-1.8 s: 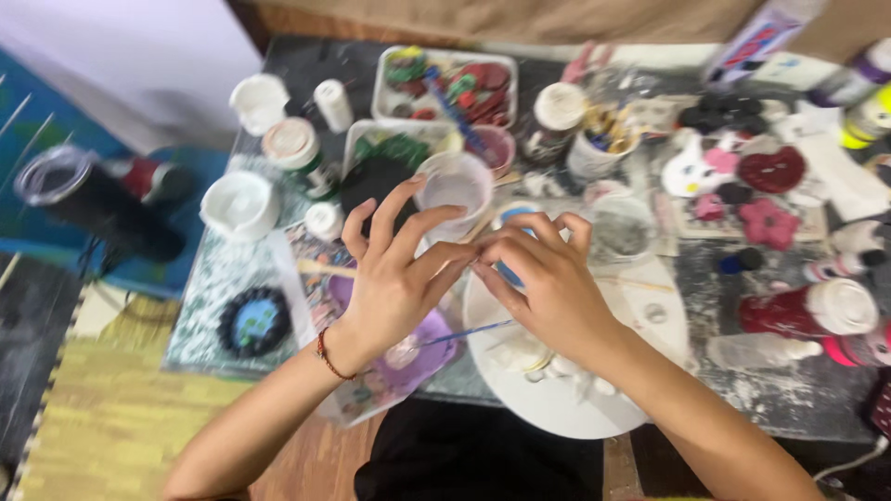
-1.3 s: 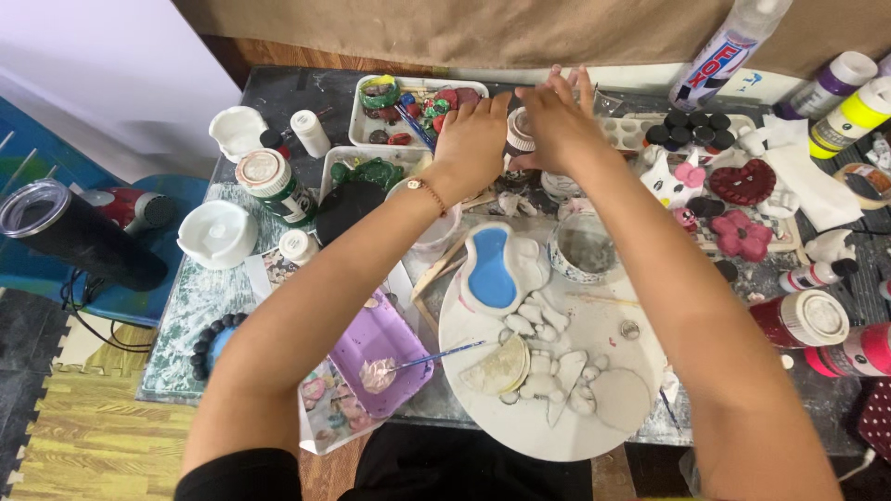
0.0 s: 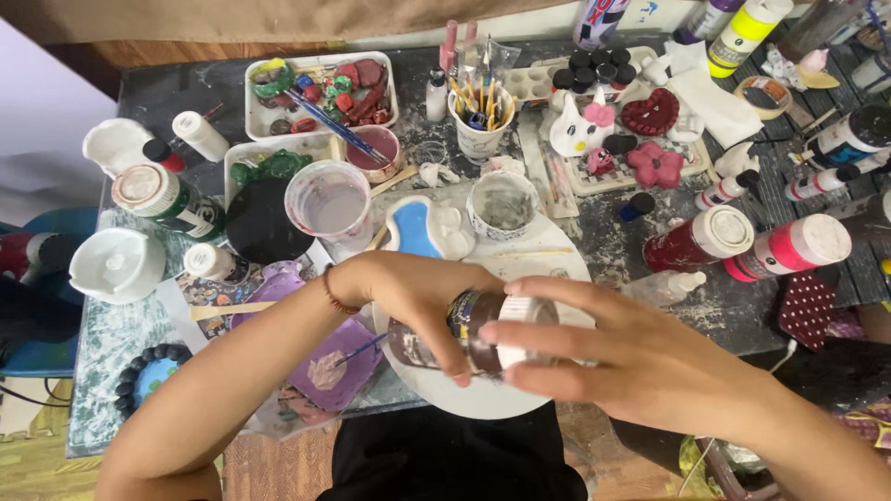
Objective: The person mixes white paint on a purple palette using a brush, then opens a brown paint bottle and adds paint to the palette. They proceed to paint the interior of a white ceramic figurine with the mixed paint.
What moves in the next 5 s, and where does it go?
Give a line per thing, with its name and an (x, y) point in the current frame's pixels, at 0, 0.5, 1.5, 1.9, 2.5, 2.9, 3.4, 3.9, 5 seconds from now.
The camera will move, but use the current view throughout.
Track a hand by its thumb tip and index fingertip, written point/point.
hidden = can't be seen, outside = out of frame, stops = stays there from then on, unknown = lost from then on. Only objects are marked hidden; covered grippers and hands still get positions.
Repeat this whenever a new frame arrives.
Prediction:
brown paint jar: (459, 334) (481, 288) (569, 286) (680, 301) (643, 321) (534, 240) (452, 247) (450, 265) (434, 276)
white jar lid: (526, 338) (532, 291) (624, 299) (730, 309) (756, 366) (626, 309) (539, 275) (517, 272) (517, 272)
left hand: (462, 387)/(496, 353) (466, 334)/(505, 280) (535, 326)/(573, 289) (638, 339)/(680, 262) (602, 352)/(691, 303) (550, 310)/(562, 205) (475, 298)/(448, 203) (463, 314)/(446, 219) (452, 323)/(432, 215)
right hand: (544, 383)/(517, 361) (544, 344)/(533, 281) (610, 316)/(611, 325) (684, 349)/(727, 272) (685, 385)/(797, 370) (593, 343)/(646, 280) (535, 298)/(551, 272) (490, 297)/(489, 282) (471, 270)/(462, 249)

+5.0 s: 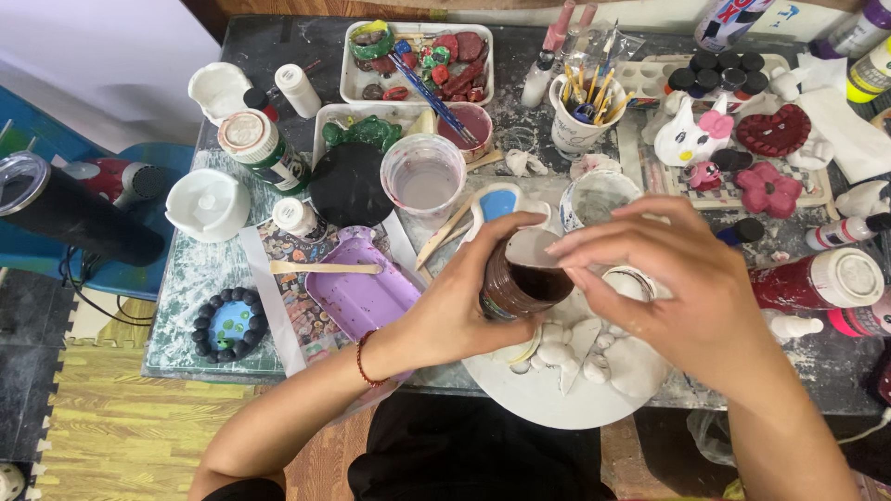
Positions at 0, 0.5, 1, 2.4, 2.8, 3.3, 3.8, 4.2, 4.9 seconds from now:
brown paint jar: (523, 278) (509, 270) (509, 271) (467, 228) (471, 231) (488, 238) (492, 247) (494, 255) (495, 257)
yellow paintbrush: hidden hidden hidden (602, 94) (615, 51) (763, 296) (589, 317) (572, 322) (567, 319)
left hand: (533, 329)/(532, 216) (523, 314)/(486, 233) (522, 314)/(509, 241) (489, 262)/(456, 189) (492, 266)/(459, 193) (510, 272)/(477, 194) (514, 279)/(486, 200) (516, 288)/(490, 210) (522, 290)/(497, 215)
right hand: (571, 280)/(568, 257) (558, 266)/(557, 242) (554, 271)/(554, 251) (587, 87)/(607, 78) (647, 18)/(650, 17) (715, 251)/(702, 215) (548, 278)/(572, 267) (528, 274)/(562, 272) (527, 272)/(560, 269)

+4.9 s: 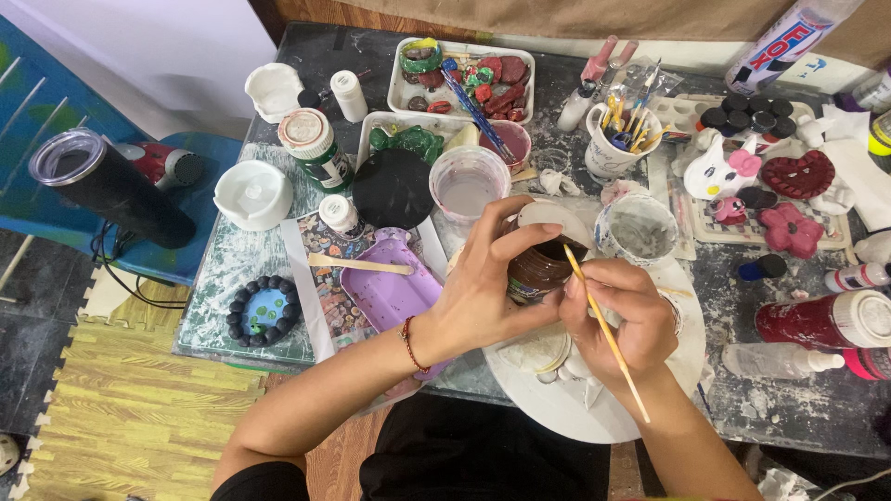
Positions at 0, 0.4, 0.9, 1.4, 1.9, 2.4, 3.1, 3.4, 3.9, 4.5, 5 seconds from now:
brown paint jar: (540, 264) (541, 262) (479, 241) (320, 296) (310, 332) (320, 343) stops
yellow paintbrush: (606, 331) (655, 316) (656, 351) (520, 421) (475, 407) (474, 405) (473, 400) (473, 395) (469, 388) stops
left hand: (561, 299)/(550, 223) (556, 298)/(543, 222) (510, 277)/(479, 224) (367, 306)/(262, 292) (357, 332)/(257, 342) (369, 333)/(288, 350) (366, 334)/(296, 341) stops
right hand: (567, 283)/(603, 281) (602, 294)/(641, 292) (613, 326)/(629, 328) (489, 406)/(493, 389) (462, 403)/(466, 392) (461, 401)/(475, 394) (457, 397)/(470, 389) (456, 390)/(468, 381) (453, 386)/(467, 376) (452, 390)/(464, 378) (452, 392)/(460, 381)

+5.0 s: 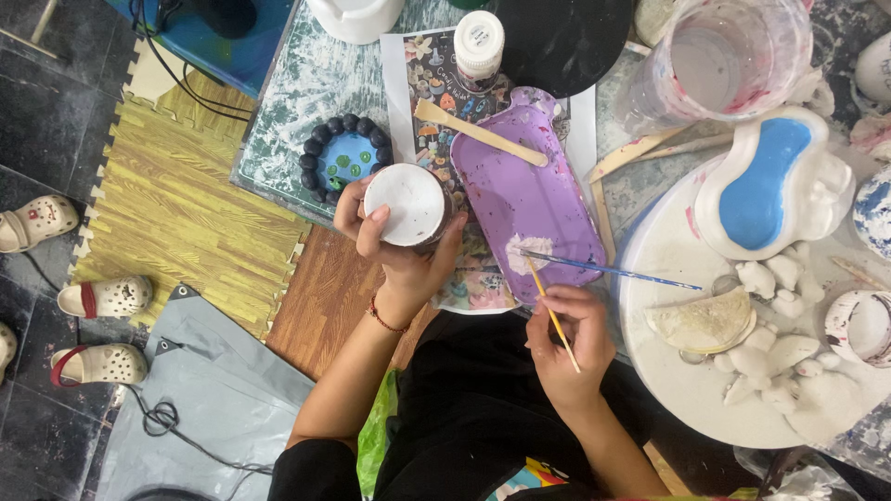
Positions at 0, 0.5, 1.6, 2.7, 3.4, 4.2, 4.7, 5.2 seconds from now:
brown paint jar: (409, 210) (407, 211) (411, 180) (418, 187) stops
yellow paintbrush: (553, 313) (574, 361) outside hidden hidden hidden hidden hidden
blue paintbrush: (610, 270) (610, 270) (610, 270) (600, 275) (554, 327) (561, 337) (574, 336) (557, 331)
left hand: (455, 214)/(384, 212) (455, 215)/(382, 215) (460, 190)/(388, 184) (462, 199)/(394, 192) stops
right hand: (536, 305)/(552, 299) (569, 354)/(583, 348) outside (649, 306)/(667, 281) (567, 356)/(584, 352) (578, 366)/(599, 360) (584, 365)/(602, 355) (575, 366)/(593, 364)

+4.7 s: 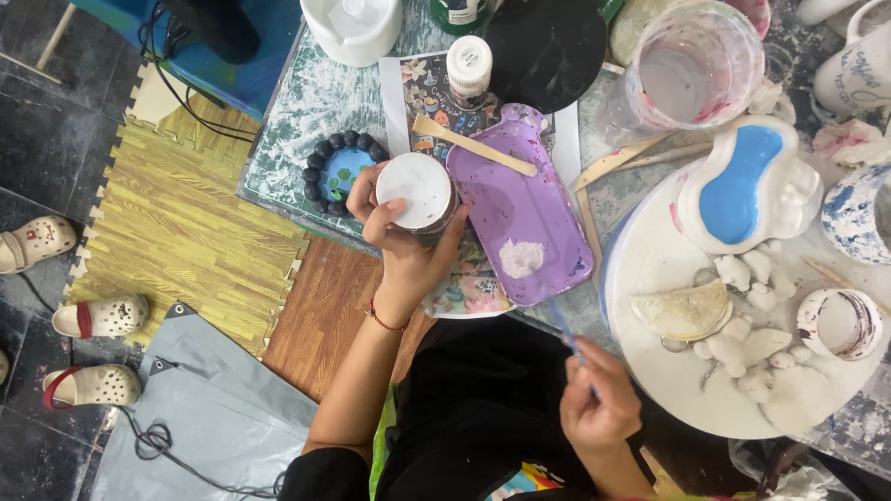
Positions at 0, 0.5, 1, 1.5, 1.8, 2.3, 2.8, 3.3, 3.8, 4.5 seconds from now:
blue paintbrush: (568, 334) (551, 329) (564, 322) (564, 332) (549, 322) (569, 334) (573, 333) (551, 327) (553, 329) (568, 323)

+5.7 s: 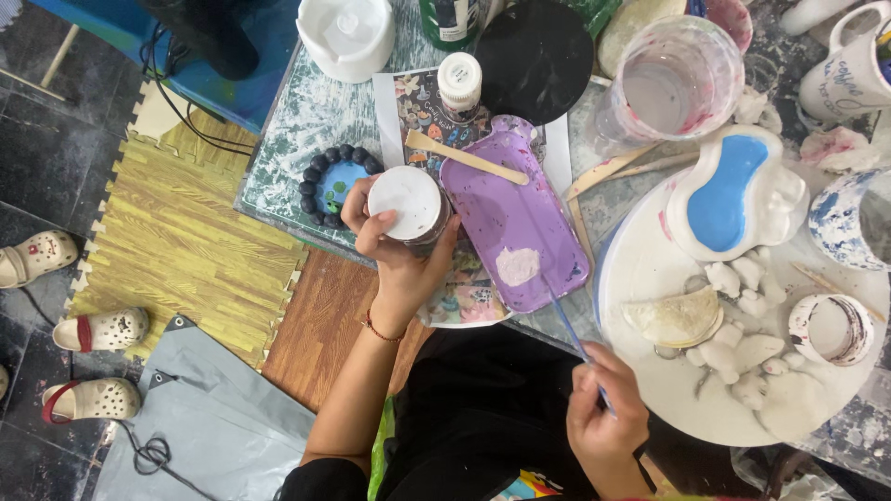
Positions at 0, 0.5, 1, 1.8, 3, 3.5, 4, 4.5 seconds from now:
blue paintbrush: (572, 334) (540, 329) (570, 335) (551, 337) (561, 331) (561, 327) (568, 341) (555, 342)
right hand: (583, 371)/(599, 363) (556, 367)/(576, 363) (576, 369)/(594, 361) (568, 376)/(587, 371) (574, 368)/(592, 364) (572, 364)/(590, 359) (581, 370)/(601, 367) (574, 374)/(594, 368)

